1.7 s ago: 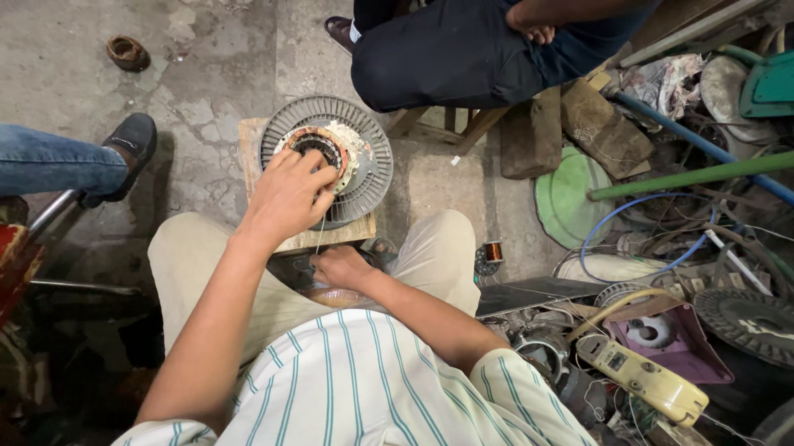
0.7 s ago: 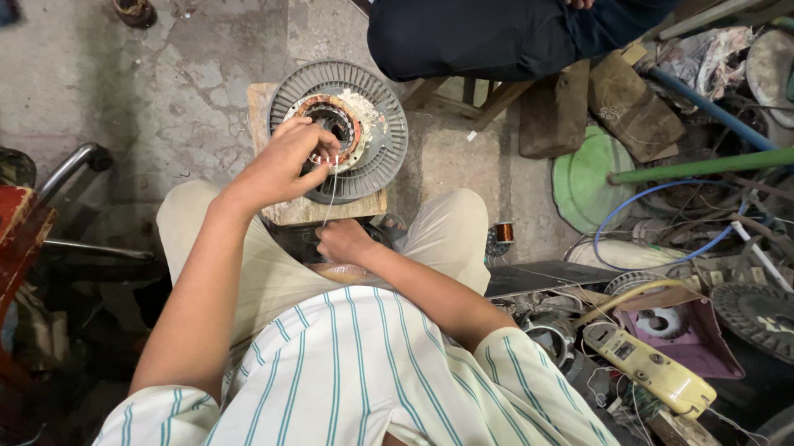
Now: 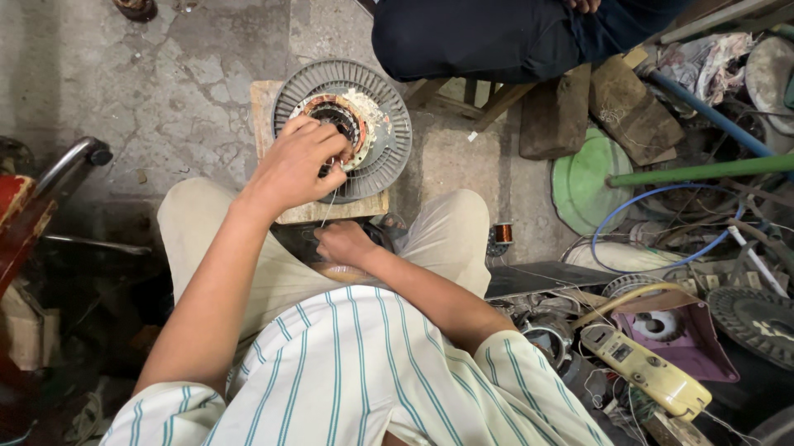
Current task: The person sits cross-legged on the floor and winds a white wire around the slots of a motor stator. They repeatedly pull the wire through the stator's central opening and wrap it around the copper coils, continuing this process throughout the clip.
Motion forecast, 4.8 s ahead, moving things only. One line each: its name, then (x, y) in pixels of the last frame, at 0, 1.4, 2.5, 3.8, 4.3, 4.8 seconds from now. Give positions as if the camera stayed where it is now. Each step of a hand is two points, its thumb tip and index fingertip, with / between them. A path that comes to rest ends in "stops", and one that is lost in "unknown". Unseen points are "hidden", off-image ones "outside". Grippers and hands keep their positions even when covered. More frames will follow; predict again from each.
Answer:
white wire: (331, 202) (335, 203) (334, 212) (436, 209) (425, 194) (417, 189)
left hand: (339, 171)/(340, 159) (334, 181)/(343, 163) (348, 169)/(331, 170) (335, 145)/(329, 147) (333, 141)/(333, 138) (336, 141)/(325, 143)
right hand: (321, 248)/(325, 242) (333, 254)/(339, 250) (329, 268)/(334, 261) (541, 278)/(529, 289) (469, 243)/(473, 241) (397, 230)/(400, 225)

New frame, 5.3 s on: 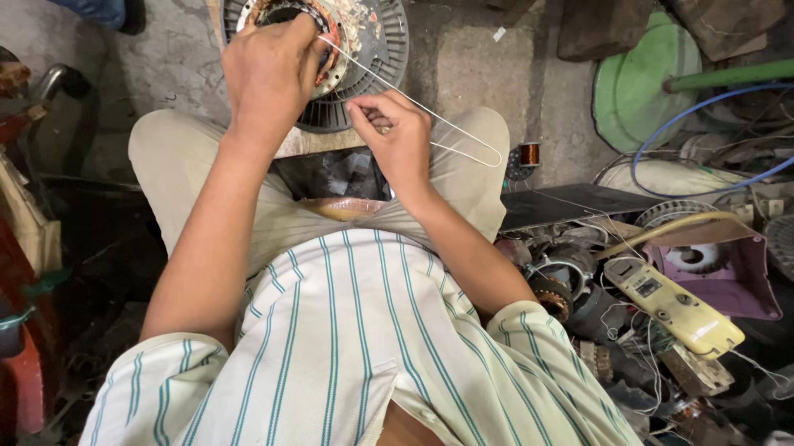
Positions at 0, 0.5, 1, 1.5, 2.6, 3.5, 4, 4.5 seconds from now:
white wire: (437, 116) (439, 117) (442, 119) (441, 119) (451, 131) (456, 139) (344, 123) (352, 77)
right hand: (352, 108)/(351, 101) (345, 102)/(343, 95) (343, 87)/(347, 84) (340, 91)/(346, 83) (326, 64)/(332, 54) (324, 51)/(331, 46) (367, 163)/(365, 168) (340, 127)/(348, 119)

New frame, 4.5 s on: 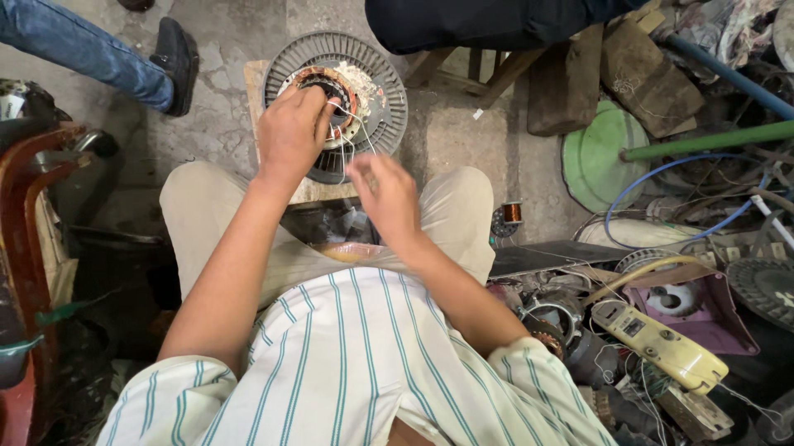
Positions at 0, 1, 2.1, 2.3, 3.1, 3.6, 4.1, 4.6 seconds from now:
white wire: (362, 134) (350, 148) (341, 140) (355, 153) (345, 144) (359, 141) (362, 138) (365, 131)
left hand: (336, 101)/(316, 111) (339, 103)/(320, 114) (339, 105)/(319, 111) (339, 117)/(329, 111) (340, 141)/(338, 122) (343, 142)/(338, 127) (353, 148)/(340, 137) (349, 136)/(336, 136)
right hand: (350, 173)/(357, 167) (370, 173)/(377, 167) (356, 165)/(358, 166) (378, 176)/(378, 182) (356, 159)/(357, 164) (382, 146)/(381, 155) (391, 113)/(392, 131) (397, 127)/(389, 137)

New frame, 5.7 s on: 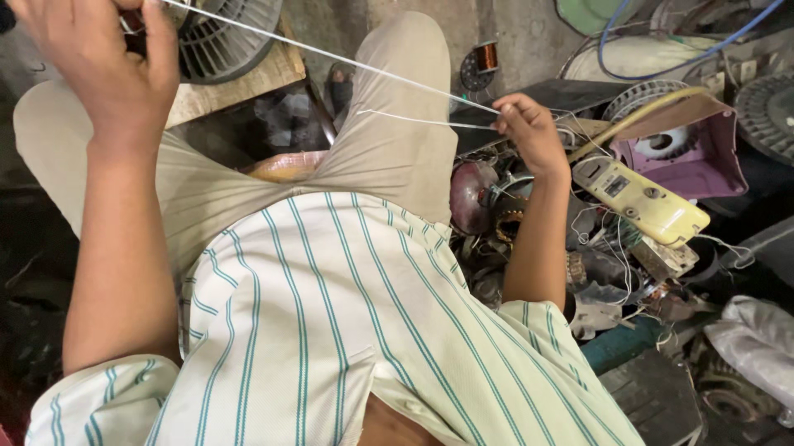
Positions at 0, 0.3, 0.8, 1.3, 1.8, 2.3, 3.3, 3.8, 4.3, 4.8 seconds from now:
white wire: (372, 69) (407, 99) (374, 90) (408, 92) (405, 90) (391, 88) (251, 39) (253, 32) (247, 22) (295, 122)
left hand: (146, 29)/(138, 34) (221, 68)/(213, 78) (237, 59)/(229, 60) (259, 55)/(244, 62) (261, 54)/(244, 60) (260, 51)/(244, 51) (239, 48)/(227, 54) (247, 51)/(235, 60) (244, 50)/(235, 56) (240, 49)/(231, 52)
right hand: (505, 110)/(497, 112) (534, 122)/(529, 122) (404, 150)/(404, 147) (313, 98)/(315, 89) (297, 84)/(302, 79) (286, 77)/(290, 69) (272, 54)/(268, 31) (266, 41)/outside (258, 38)/outside (366, 182)/(367, 165)

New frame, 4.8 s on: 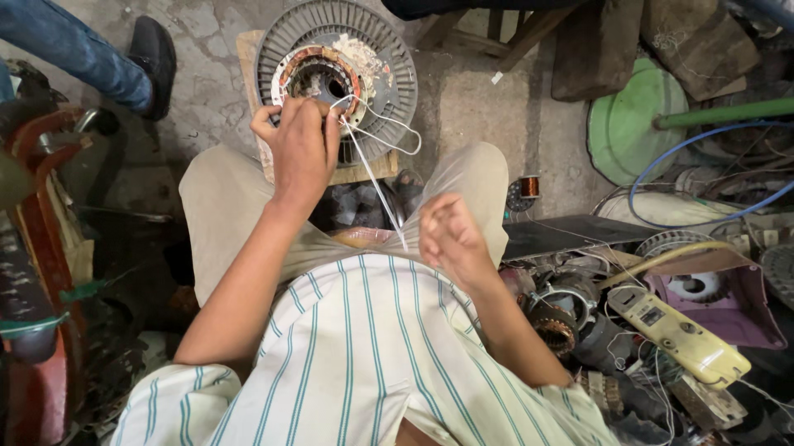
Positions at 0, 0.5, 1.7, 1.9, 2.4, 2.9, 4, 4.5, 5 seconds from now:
white wire: (370, 171) (344, 118) (346, 144) (352, 154) (353, 153) (369, 166) (376, 170) (424, 190) (456, 175)
left hand: (335, 114)/(328, 115) (331, 109)/(325, 110) (335, 110)/(329, 114) (339, 108)/(332, 111) (338, 124)/(335, 119) (351, 138)/(344, 119) (346, 122)/(329, 132) stops
right hand: (423, 224)/(425, 210) (351, 136)/(362, 125) (353, 171)/(363, 174) (365, 194)/(376, 198) (362, 191)/(370, 188) (395, 212)/(401, 216) (407, 216)/(410, 227) (506, 266)/(498, 274) (548, 232)/(545, 234)

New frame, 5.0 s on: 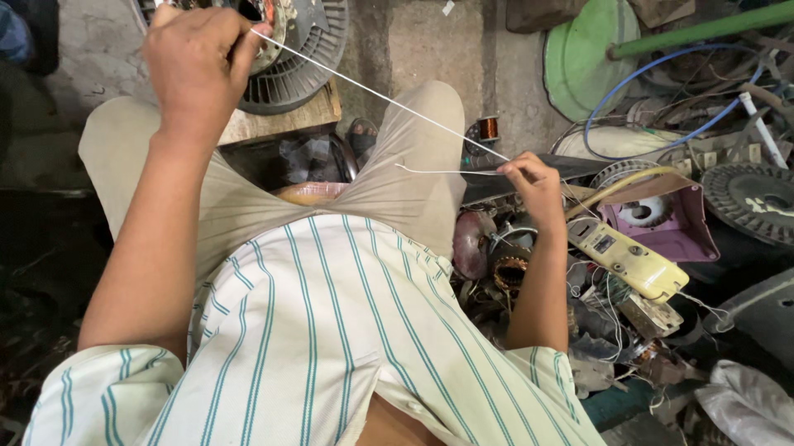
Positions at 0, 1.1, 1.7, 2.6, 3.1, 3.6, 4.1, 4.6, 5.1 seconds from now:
white wire: (403, 108) (349, 91) (280, 56) (254, 35) (235, 22) (291, 104) (258, 68) (260, 63) (289, 91)
left hand: (255, 37)/(238, 50) (258, 53)/(241, 54) (260, 38)/(233, 46) (242, 22)/(227, 37) (230, 10)/(213, 27) stops
right hand: (506, 168)/(502, 170) (333, 124)/(332, 120) (284, 91)/(286, 83) (257, 69)/(264, 58) (243, 46)/(247, 35) (342, 182)/(341, 184) (274, 99)/(288, 89) (270, 101)/(284, 99) (315, 159)/(330, 137)

